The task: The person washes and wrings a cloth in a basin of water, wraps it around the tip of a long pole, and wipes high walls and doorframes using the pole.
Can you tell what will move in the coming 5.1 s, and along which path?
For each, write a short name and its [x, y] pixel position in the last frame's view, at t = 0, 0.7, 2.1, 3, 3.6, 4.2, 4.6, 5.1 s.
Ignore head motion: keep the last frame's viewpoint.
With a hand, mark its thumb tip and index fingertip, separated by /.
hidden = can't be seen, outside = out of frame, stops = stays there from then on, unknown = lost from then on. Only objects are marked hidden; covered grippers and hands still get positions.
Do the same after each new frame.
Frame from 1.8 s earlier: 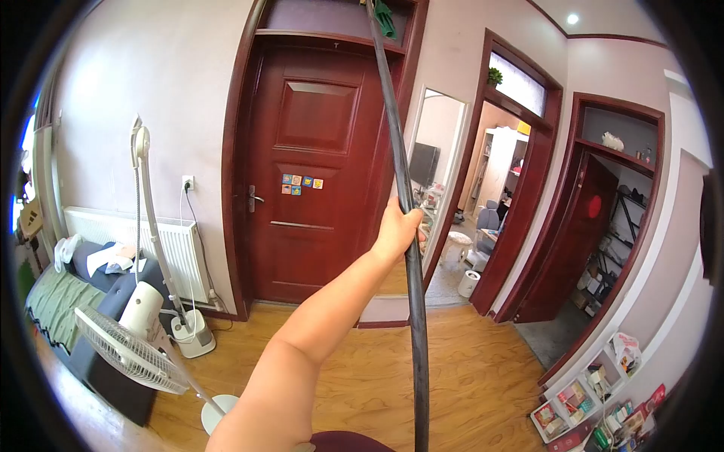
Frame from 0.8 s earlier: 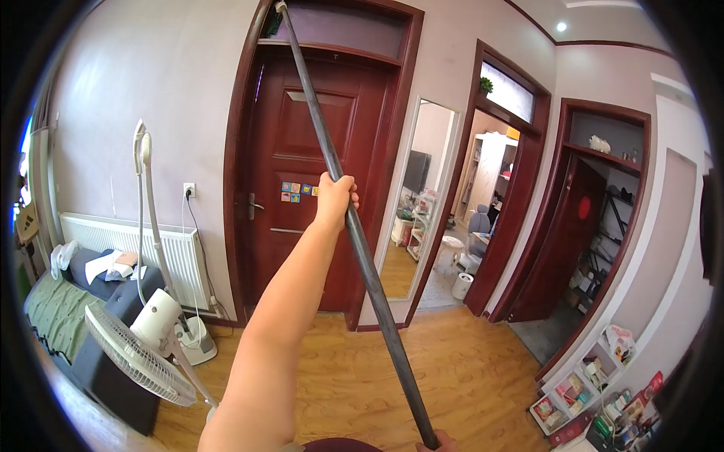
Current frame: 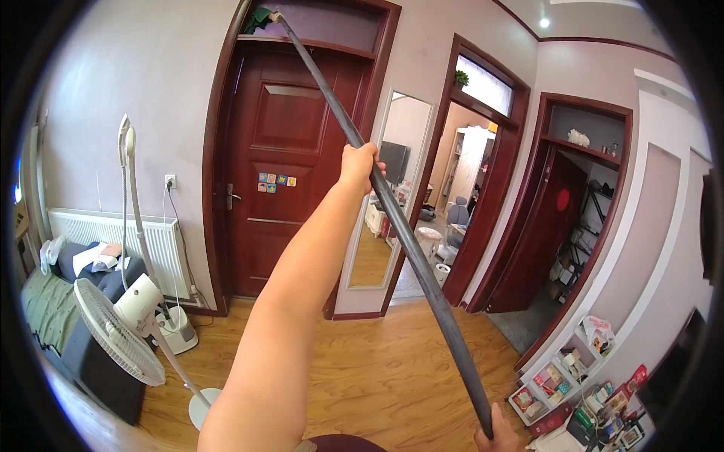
long dark pole with green cloth tip: [396, 217] [431, 226] [438, 227] [426, 228] [411, 273] [437, 240] [455, 216] [481, 192]
left hand: [377, 148]/[374, 150] [430, 178]/[425, 179] [449, 205]/[455, 206] [437, 212]/[429, 213] [418, 316]/[408, 300] unknown
right hand: [480, 430]/[493, 407] [450, 445]/[471, 429] [398, 449]/[399, 445] [412, 433]/[408, 435] outside unknown

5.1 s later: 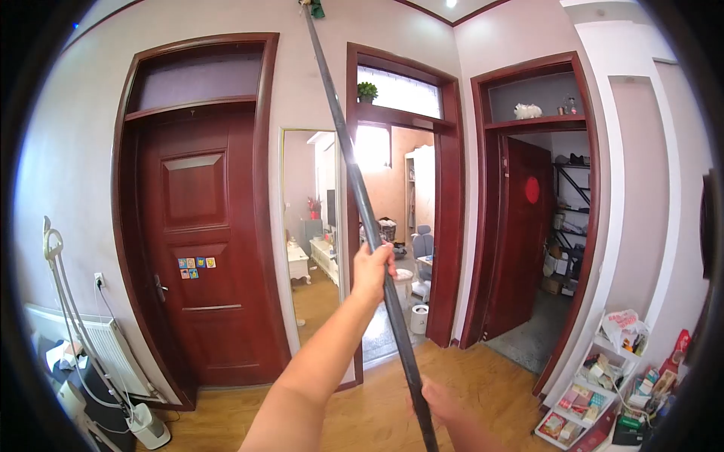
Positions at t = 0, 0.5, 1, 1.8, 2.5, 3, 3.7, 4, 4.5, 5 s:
long dark pole with green cloth tip: [371, 229] [421, 202] [444, 180] [504, 203] [520, 212] [521, 206] [521, 196] [523, 190] [529, 189] [542, 193]
left hand: [390, 246]/[385, 246] [422, 185]/[418, 186] [450, 186]/[448, 187] [508, 188]/[503, 190] [527, 218]/[516, 208] unknown
right hand: [427, 382]/[408, 389] [472, 334]/[469, 322] [476, 308]/[475, 299] [513, 288]/[510, 282] [532, 327]/[527, 329] unknown

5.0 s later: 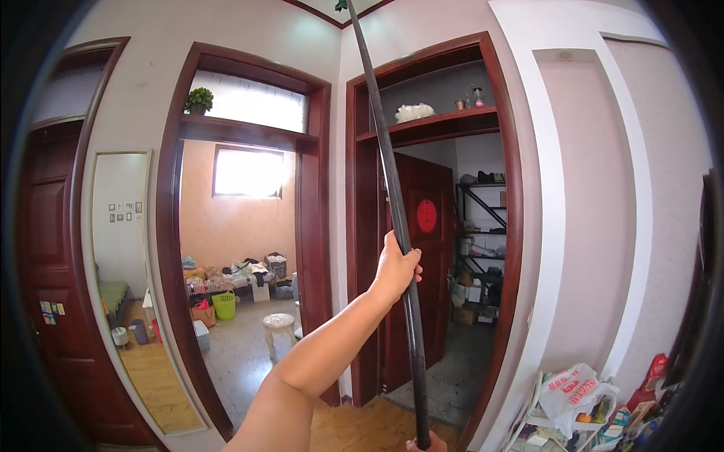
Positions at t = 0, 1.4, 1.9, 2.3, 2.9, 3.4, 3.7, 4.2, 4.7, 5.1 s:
long dark pole with green cloth tip: [399, 221] [382, 225] [429, 234] [420, 236] [364, 221] [407, 228] [484, 239] [546, 260] [431, 267] [357, 270]
left hand: [417, 250]/[402, 233] [398, 243]/[387, 234] [443, 255]/[428, 243] [433, 251]/[425, 248] [375, 227]/[366, 220] [421, 239]/[413, 231] [495, 265]/[484, 249] [552, 295]/[532, 257] [433, 301]/[417, 278] [365, 284]/[357, 277]
right hand: [409, 440]/[413, 441] [402, 431]/[408, 432] [427, 437]/[425, 433] [430, 435]/[423, 437] [387, 392]/[391, 393] [408, 422]/[410, 426] outside outside outside outside

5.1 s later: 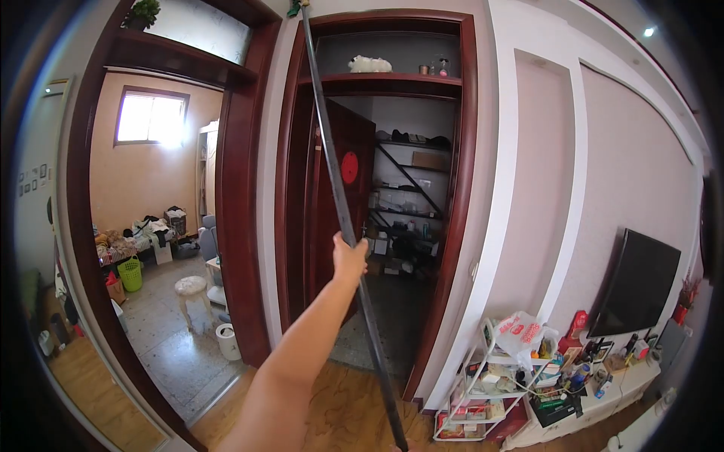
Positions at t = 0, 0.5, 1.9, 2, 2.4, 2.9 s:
long dark pole with green cloth tip: [346, 226] [395, 250] [548, 295] [553, 293] [512, 275] [429, 269]
left hand: [368, 243]/[349, 235] [422, 294]/[412, 284] [553, 384]/[544, 370] [555, 393]/[546, 378] [523, 382]/[512, 367] [452, 326]/[438, 308]
right hand: [396, 441]/[402, 438] outside outside outside outside outside

